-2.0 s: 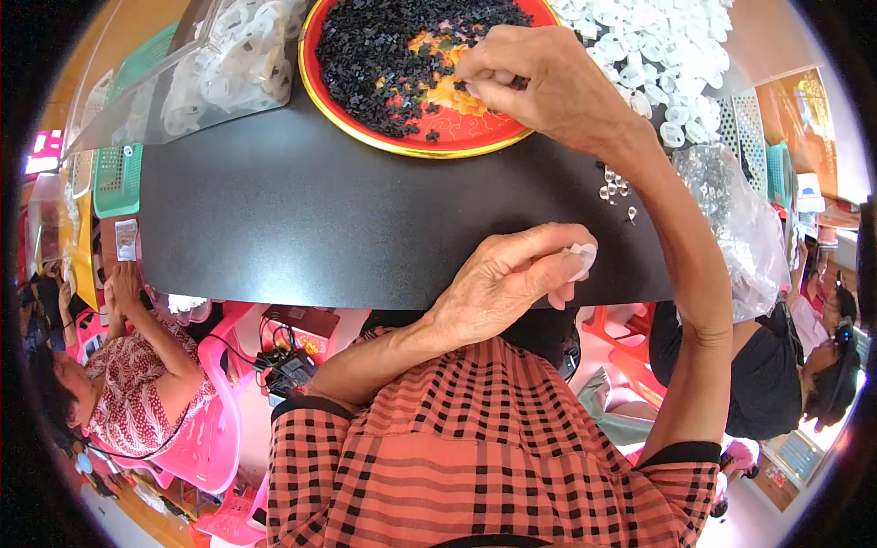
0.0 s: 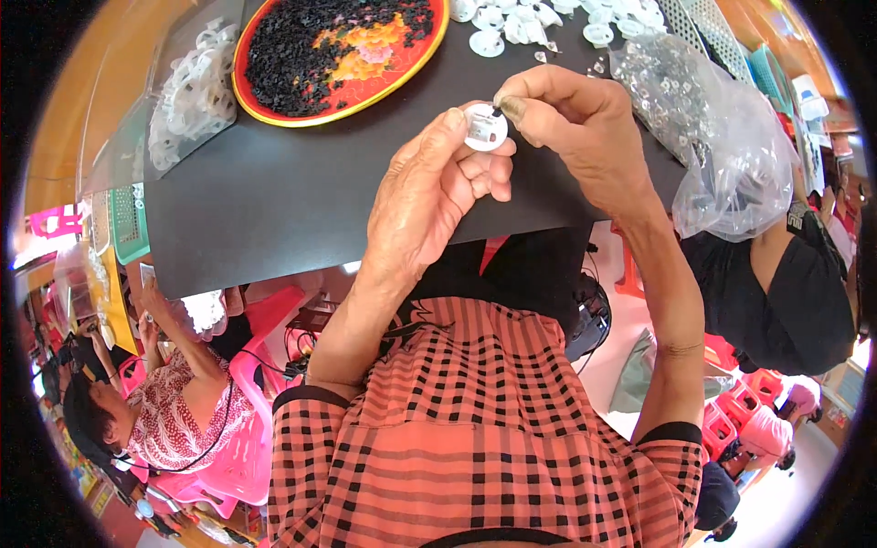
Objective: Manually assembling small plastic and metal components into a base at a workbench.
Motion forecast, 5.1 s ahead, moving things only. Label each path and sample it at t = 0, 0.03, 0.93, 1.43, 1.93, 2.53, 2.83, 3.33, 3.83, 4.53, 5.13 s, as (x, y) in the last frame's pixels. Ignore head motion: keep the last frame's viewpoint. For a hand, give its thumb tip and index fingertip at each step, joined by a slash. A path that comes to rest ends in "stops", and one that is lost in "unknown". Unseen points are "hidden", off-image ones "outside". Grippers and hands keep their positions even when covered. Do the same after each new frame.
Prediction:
white round plastic base: (484, 127) (487, 129) (502, 143) (506, 146) (509, 144) (501, 139) (508, 137) stops
small black plastic piece: (496, 111) (498, 113) (500, 126) (505, 128) (508, 126) (505, 124) (504, 122) (509, 126) (513, 130) stops
left hand: (440, 114)/(496, 114) (444, 114)/(499, 116) (475, 123)/(518, 128) (482, 123)/(522, 127) (484, 121)/(522, 128) (473, 116)/(511, 130) (472, 116)/(513, 139) (481, 124)/(525, 140) (484, 124)/(524, 130) (477, 118)/(513, 127) (480, 112)/(523, 134)
right hand: (511, 105)/(498, 108) (512, 108)/(499, 111) (515, 130)/(519, 127) (523, 126)/(529, 124) (525, 131)/(527, 127) (513, 148)/(510, 115) (515, 151)/(513, 116) (511, 162)/(513, 126) (514, 162)/(523, 120) (512, 157)/(524, 126) (524, 158)/(528, 128)

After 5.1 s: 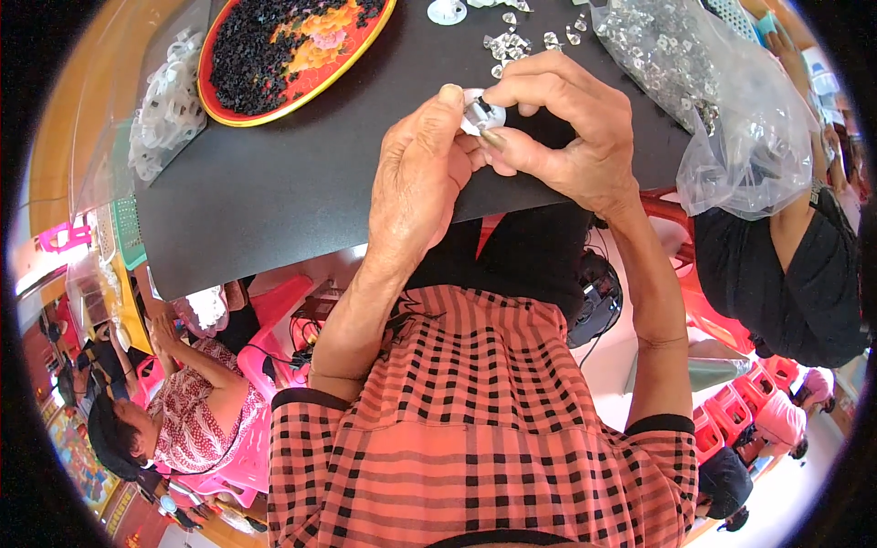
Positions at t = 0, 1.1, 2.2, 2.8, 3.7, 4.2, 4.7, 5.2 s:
white round plastic base: (481, 112) (498, 123) (498, 120) (488, 116) (495, 121) (500, 119) (421, 42) hidden
small black plastic piece: (484, 105) (499, 113) (503, 114) (490, 109) (497, 112) (498, 109) hidden hidden
left hand: (439, 84)/(496, 104) (462, 88)/(508, 119) (467, 93)/(513, 115) (455, 91)/(500, 101) (463, 94)/(508, 110) (468, 91)/(511, 103) (385, 36)/(429, 33) unknown
right hand: (498, 130)/(495, 95) (516, 141)/(518, 106) (510, 145)/(520, 111) (508, 143)/(503, 109) (518, 140)/(512, 115) (527, 133)/(514, 101) (556, 123)/(546, 100) (545, 126)/(535, 111)

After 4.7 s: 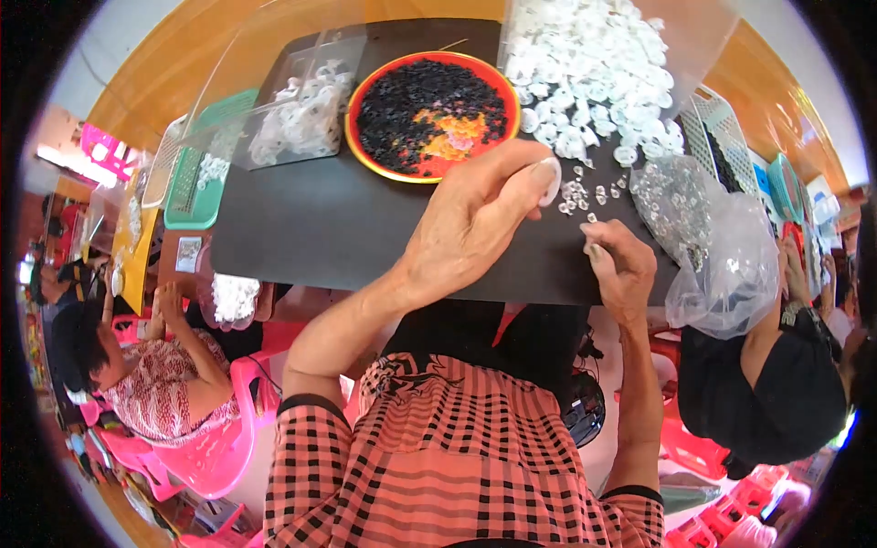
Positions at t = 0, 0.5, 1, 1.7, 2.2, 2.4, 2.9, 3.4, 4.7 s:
white round plastic base: (529, 121) (529, 121) (529, 121) (529, 121) (529, 121) (528, 119) (534, 182) (561, 226) (550, 238)
left hand: (541, 173)/(550, 176) (287, 47)/(280, 29) (500, 245)/(501, 223) (514, 260)/(515, 228) (505, 251)/(508, 227) (502, 248)/(505, 227) (502, 196)/(514, 182) (537, 208)/(557, 209) (529, 223)/(548, 223)
right hand: (590, 249)/(588, 231) (582, 249)/(579, 237) (580, 189)/(574, 174) (505, 89)/(493, 83) (541, 118)/(534, 100) (534, 116)/(525, 99) (552, 177)/(539, 159) (576, 222)/(567, 208) (604, 215)/(600, 208)

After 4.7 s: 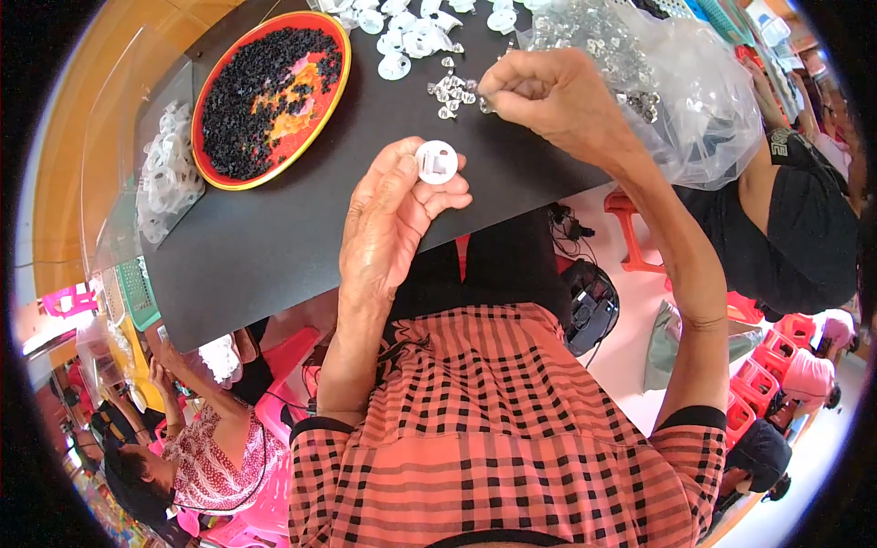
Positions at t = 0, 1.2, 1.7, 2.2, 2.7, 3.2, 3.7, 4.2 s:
white round plastic base: (436, 162) (426, 161) (419, 161) (408, 157) (416, 160) (401, 165) (398, 165) (404, 158)
small clear plastic piece: (486, 103) (472, 117) (452, 142) (440, 145) (446, 143) (453, 127) (463, 145) (463, 139)
left hand: (403, 156)/(431, 142) (394, 157)/(420, 144) (379, 154)/(412, 137) (365, 151)/(406, 131) (372, 153)/(413, 134) (366, 160)/(402, 141) (363, 160)/(398, 141) (367, 153)/(401, 136)
right hand: (499, 100)/(492, 94) (484, 123)/(487, 111) (466, 149)/(466, 133) (453, 149)/(441, 148) (457, 146)/(442, 137) (464, 137)/(464, 123) (494, 127)/(488, 117) (485, 144)/(486, 137)

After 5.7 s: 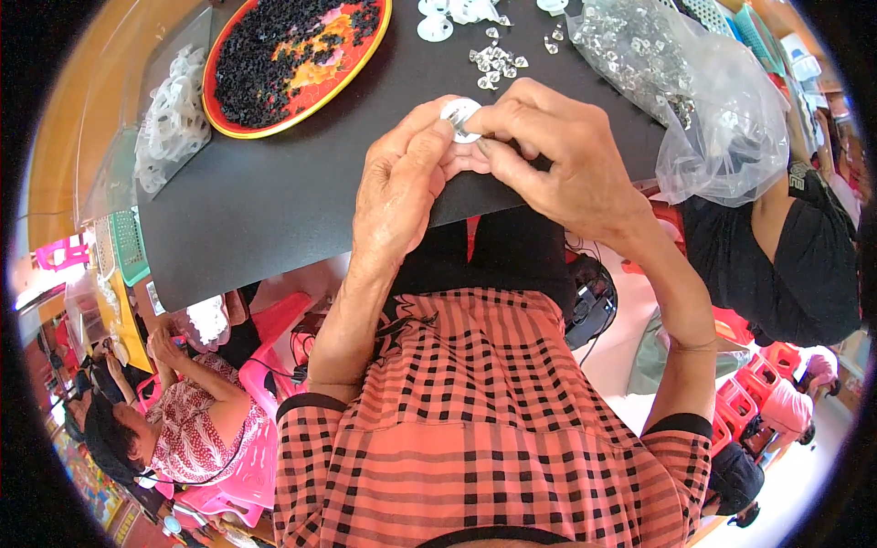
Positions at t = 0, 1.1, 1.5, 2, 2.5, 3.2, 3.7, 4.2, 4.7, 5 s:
white round plastic base: (462, 119) (480, 131) stops
small clear plastic piece: (460, 126) (478, 128) stops
left hand: (438, 121)/(466, 100) (468, 133)/(486, 115) (471, 131)/(488, 116) (470, 129)/(490, 119) (469, 130)/(487, 115) (469, 129)/(489, 114) (469, 126)/(489, 113) (464, 118)/(487, 106) (449, 110)/(484, 105) (451, 116)/(494, 112)
right hand: (486, 148)/(486, 130) (505, 143)/(515, 131) (501, 142)/(510, 130) (510, 132)/(511, 122) (506, 141)/(509, 135) (503, 144)/(508, 132) (518, 132)/(515, 126) (497, 149)/(497, 109) (493, 157)/(497, 107) (488, 152)/(492, 106)

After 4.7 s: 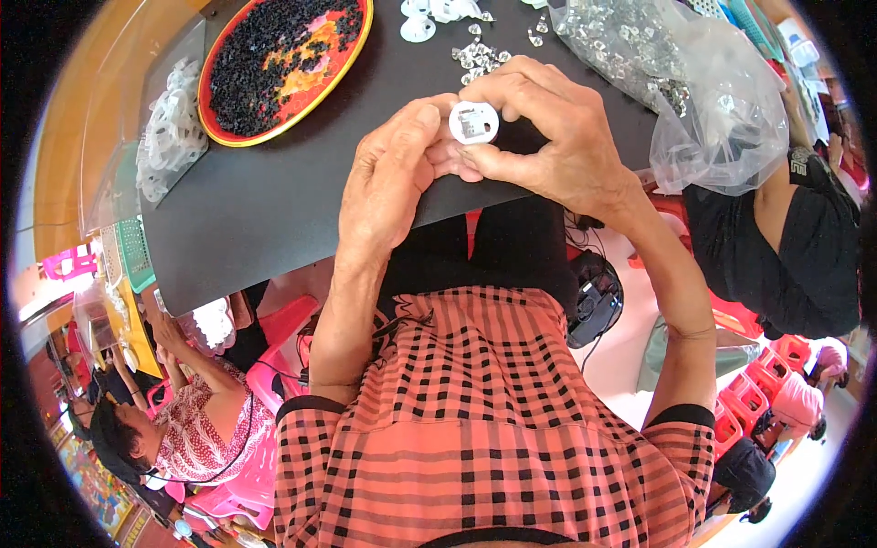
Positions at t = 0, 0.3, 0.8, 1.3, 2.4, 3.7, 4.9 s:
white round plastic base: (473, 123) (468, 124) (462, 123) (465, 123) (466, 123) (409, 143) (425, 152)
small clear plastic piece: (470, 125) (465, 126) (460, 125) hidden (465, 123) (407, 146) (423, 153)
left hand: (429, 108)/(466, 101) (430, 114)/(476, 107) (429, 119)/(469, 106) (434, 119)/(468, 104) (430, 115)/(470, 104) (369, 139)/(415, 117) (392, 149)/(439, 134)
right hand: (476, 152)/(476, 102) (471, 148)/(470, 101) (485, 140)/(483, 112) (486, 143)/(483, 117) (483, 118)/(473, 98) (327, 50)/(317, 52) (332, 53)/(331, 49)

